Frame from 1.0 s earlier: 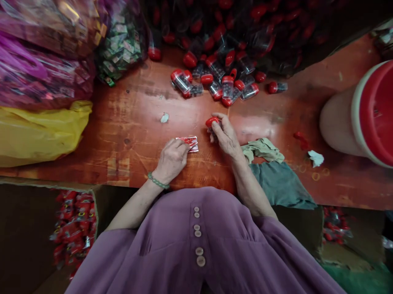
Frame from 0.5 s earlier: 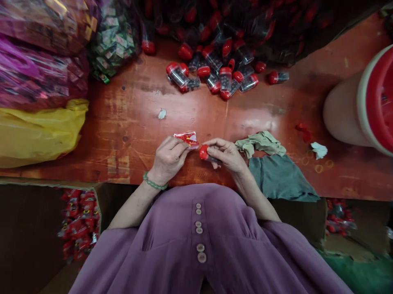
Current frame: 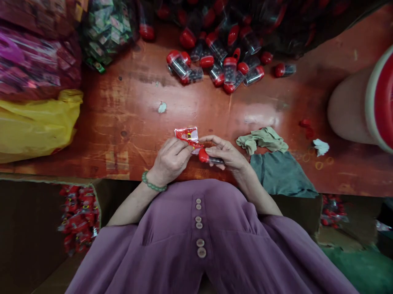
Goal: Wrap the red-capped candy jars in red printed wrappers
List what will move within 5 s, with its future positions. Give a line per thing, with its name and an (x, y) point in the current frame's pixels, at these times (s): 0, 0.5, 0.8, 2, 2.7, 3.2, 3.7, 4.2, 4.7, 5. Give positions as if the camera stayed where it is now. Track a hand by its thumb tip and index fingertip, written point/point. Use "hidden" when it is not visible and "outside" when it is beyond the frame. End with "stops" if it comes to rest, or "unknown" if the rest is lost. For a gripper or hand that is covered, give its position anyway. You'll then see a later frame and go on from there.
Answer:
red-capped clear candy jar: (210, 157) (206, 155) (204, 157) (191, 144) (188, 145) (187, 142) (183, 138) (178, 140) (179, 152) (184, 159)
red printed wrapper: (189, 142) (190, 146) (187, 145) (170, 137) (167, 137) (169, 131) (169, 127) (162, 130) (164, 141) (176, 152)
left hand: (191, 150)/(195, 150) (193, 156)/(199, 151) (193, 158)/(202, 154) (183, 141)/(184, 141) (182, 141)/(182, 138) (180, 141)/(183, 139) (176, 137)/(181, 144) (173, 136)/(176, 137) (173, 149)/(177, 149) (187, 162)/(191, 163)
right hand: (205, 150)/(198, 141) (200, 149)/(195, 149) (197, 148)/(191, 145) (188, 150)/(184, 134) (184, 152)/(180, 136) (182, 148)/(182, 134) (180, 143)/(179, 129) (181, 148)/(177, 132) (181, 161)/(178, 142) (185, 168)/(182, 147)

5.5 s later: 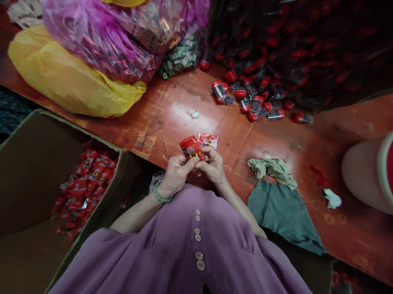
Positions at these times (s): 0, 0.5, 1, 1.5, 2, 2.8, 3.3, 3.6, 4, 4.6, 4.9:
red-capped clear candy jar: (219, 91) (219, 91) (219, 91) (219, 91) (223, 108) (243, 135) (237, 147) (232, 155) (228, 165) (224, 167) (222, 164)
red printed wrapper: hidden hidden hidden (208, 137) (207, 137) (210, 136) (212, 137) (212, 140) (211, 147) (210, 152) (208, 149)
red-capped clear candy jar: (227, 100) (227, 100) (227, 100) (227, 100) (234, 109) (246, 126) (242, 131) stops
right hand: (194, 164)/(195, 154) (209, 151)/(211, 140) (213, 149)/(208, 145) (218, 108)/(221, 103) (217, 112)/(219, 101) (245, 132)/(243, 128) (238, 145)/(237, 137) (233, 151)/(229, 143) (224, 160)/(214, 150) (221, 162)/(211, 151) (219, 158)/(212, 156)

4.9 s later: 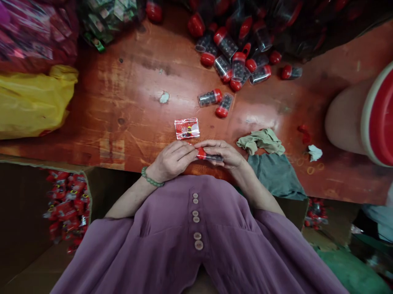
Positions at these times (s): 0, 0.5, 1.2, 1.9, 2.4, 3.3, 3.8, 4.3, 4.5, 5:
red-capped clear candy jar: (209, 155) (205, 153) (193, 146) (189, 138) (189, 139) (183, 132) (185, 132) (182, 132) (181, 132) (185, 132)
red printed wrapper: (189, 143) (183, 140) (174, 134) (173, 123) (170, 127) (170, 122) (171, 114) (171, 115) (166, 112) (166, 116)
left hand: (195, 157)/(200, 156) (195, 156)/(197, 146) (185, 143)/(187, 141) (179, 133)/(185, 135) (180, 133)/(182, 134) (179, 134)/(179, 130) (177, 132)/(182, 127) (178, 131)/(180, 127) (176, 126)/(176, 124) (180, 126)/(184, 124)
right hand: (204, 150)/(195, 147) (201, 146)/(195, 144) (185, 151)/(185, 134) (182, 145)/(185, 126) (185, 147)/(183, 131) (182, 145)/(181, 124) (183, 139)/(182, 119) (179, 141)/(178, 115) (175, 143)/(177, 121) (184, 137)/(181, 133)

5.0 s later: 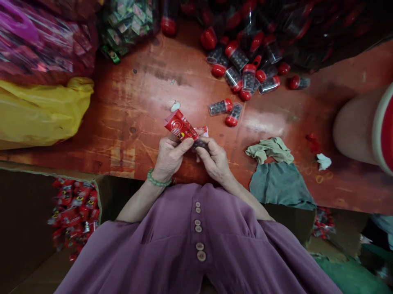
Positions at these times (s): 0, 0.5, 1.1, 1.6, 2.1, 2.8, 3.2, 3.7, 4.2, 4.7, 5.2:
red-capped clear candy jar: (199, 143) (199, 142) (199, 142) (197, 144) (197, 144) (205, 154) (204, 150) (198, 148) (198, 145) (198, 144) (206, 145)
red printed wrapper: (181, 127) (178, 127) (185, 118) (178, 125) (178, 126) (189, 133) (187, 128) (181, 131) (183, 127) stops
left hand: (196, 138)/(198, 135) (194, 139)/(191, 135) (187, 135)/(195, 128) (193, 137)/(191, 133) (199, 135)/(195, 135) (203, 146)/(202, 144) (202, 144)/(200, 140) (198, 141)/(195, 136) (194, 135)/(197, 135) (188, 126)/(192, 132) (187, 126)/(192, 129)
right hand: (198, 148)/(194, 143) (197, 149)/(193, 141) (203, 138)/(199, 146) (194, 150)/(190, 152) (193, 150)/(190, 143) (203, 161)/(199, 165) (200, 155)/(200, 162) (195, 156)/(194, 154) (196, 153)/(189, 151) (193, 150)/(190, 137) (203, 148)/(202, 136)

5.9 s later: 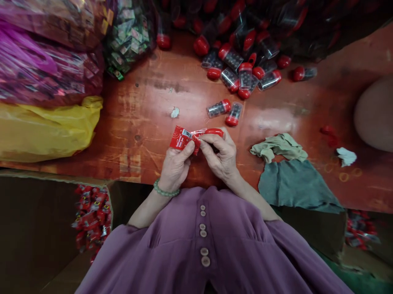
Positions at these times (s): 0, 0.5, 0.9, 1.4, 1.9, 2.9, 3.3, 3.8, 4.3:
red-capped clear candy jar: (213, 136) (216, 136) (212, 140) (206, 148) (201, 154) (205, 151) stops
left hand: (195, 141)/(194, 141) (193, 140)/(193, 139) (193, 142)/(193, 141) (188, 139)/(185, 138) (187, 138)/(187, 141) (196, 150)/(196, 143) (197, 144)/(196, 139) (191, 138)/(196, 148) (196, 141)/(196, 148)
right hand: (201, 142)/(196, 141) (201, 145)/(197, 137) (201, 144)/(200, 131) (198, 154)/(198, 140) (193, 160)/(192, 139) (197, 157)/(189, 143) (195, 151)/(193, 139) (198, 145)/(195, 141) (198, 147)/(196, 140)

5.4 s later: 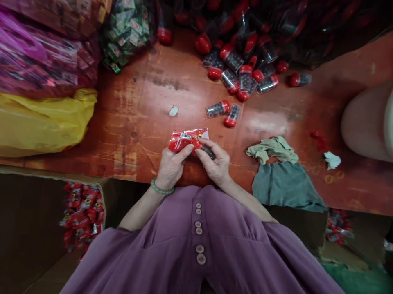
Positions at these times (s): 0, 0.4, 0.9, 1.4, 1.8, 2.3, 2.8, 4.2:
red-capped clear candy jar: (204, 149) (201, 147) (202, 144) (201, 144) (204, 151) (206, 152) (201, 149) (196, 151)
red printed wrapper: (184, 143) (184, 140) (184, 135) (182, 133) (183, 141) (190, 141) (186, 138) (173, 141)
left hand: (195, 144)/(193, 142) (189, 138)/(190, 142) (193, 139)/(193, 139) (193, 139)/(192, 139) (194, 149)/(192, 149) (200, 149)/(198, 153) (200, 145)/(196, 150) (190, 148)/(191, 141)
right hand: (196, 149)/(196, 140) (195, 145)/(193, 138) (196, 143)/(195, 135) (193, 148)/(196, 134) (192, 158)/(199, 141) (205, 149)/(203, 144) (205, 140)/(200, 141) (194, 154)/(189, 153)

